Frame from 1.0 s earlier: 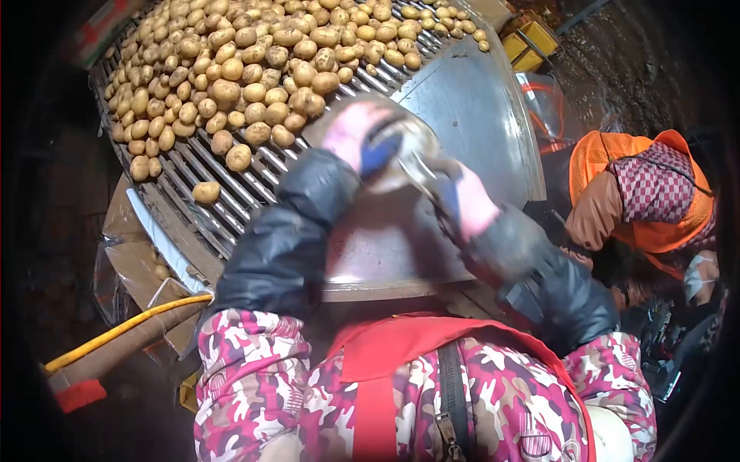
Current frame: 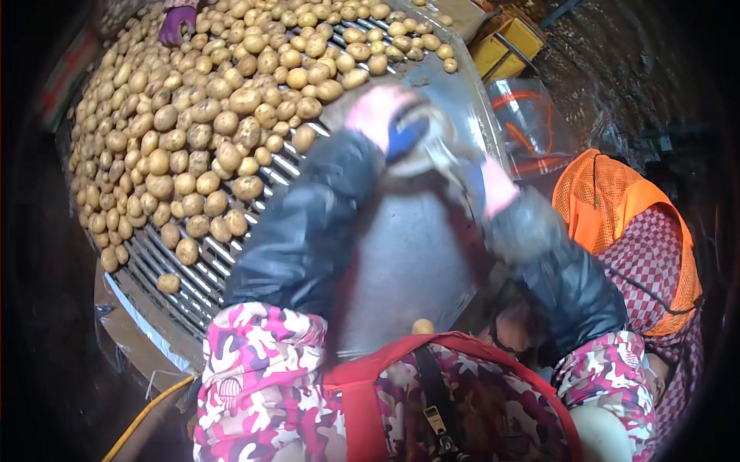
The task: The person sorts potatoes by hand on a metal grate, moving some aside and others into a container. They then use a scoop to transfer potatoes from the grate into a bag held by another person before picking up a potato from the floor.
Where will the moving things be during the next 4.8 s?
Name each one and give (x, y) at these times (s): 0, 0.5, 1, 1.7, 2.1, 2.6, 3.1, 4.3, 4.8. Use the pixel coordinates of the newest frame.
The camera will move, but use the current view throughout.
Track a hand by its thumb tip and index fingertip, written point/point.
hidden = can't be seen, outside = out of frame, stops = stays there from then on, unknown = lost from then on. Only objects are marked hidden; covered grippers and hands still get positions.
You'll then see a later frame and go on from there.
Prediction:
metal scoop: (405, 139) (440, 107) (450, 115) (509, 186) (502, 271) (437, 223) (450, 232) stops
left hand: (427, 127)/(423, 102) (457, 92)/(453, 72) (465, 146)/(464, 113) (343, 152)/(363, 127) (362, 272)/(382, 245) (366, 272)/(369, 243) (380, 381)/(388, 368) (353, 254)/(350, 246) (371, 239)/(370, 230)
right hand: (451, 165)/(441, 165) (477, 135)/(469, 134) (493, 155)/(482, 140) (553, 240)/(544, 224) (521, 314)/(518, 299) (431, 279)/(430, 262) (402, 402)/(396, 394) (413, 383)/(409, 379) (416, 379)/(409, 378)

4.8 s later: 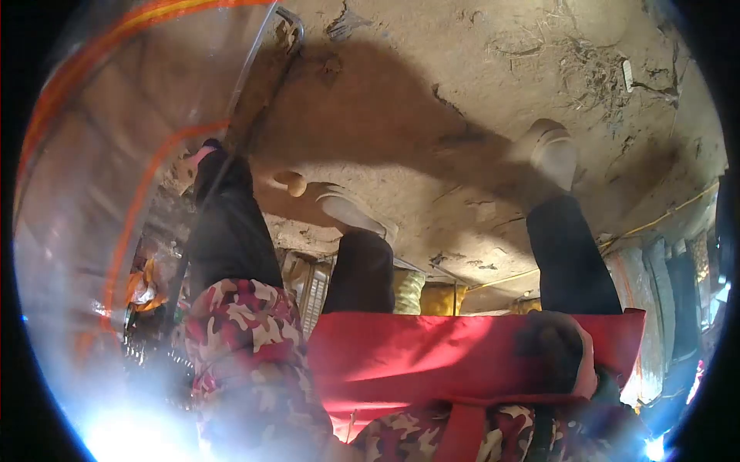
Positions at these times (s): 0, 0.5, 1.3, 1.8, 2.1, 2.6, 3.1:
yellow-brown potato: (297, 185) (297, 185) (324, 176) hidden hidden hidden hidden
left hand: (221, 135)/(210, 135) (221, 125)/(209, 123) (320, 190)/(312, 161) unknown
right hand: (546, 334)/(533, 319) (538, 326)/(526, 315) (524, 349)/(506, 335) (504, 247)/(487, 233) (578, 289)/(561, 272) (678, 342)/(673, 330) unknown

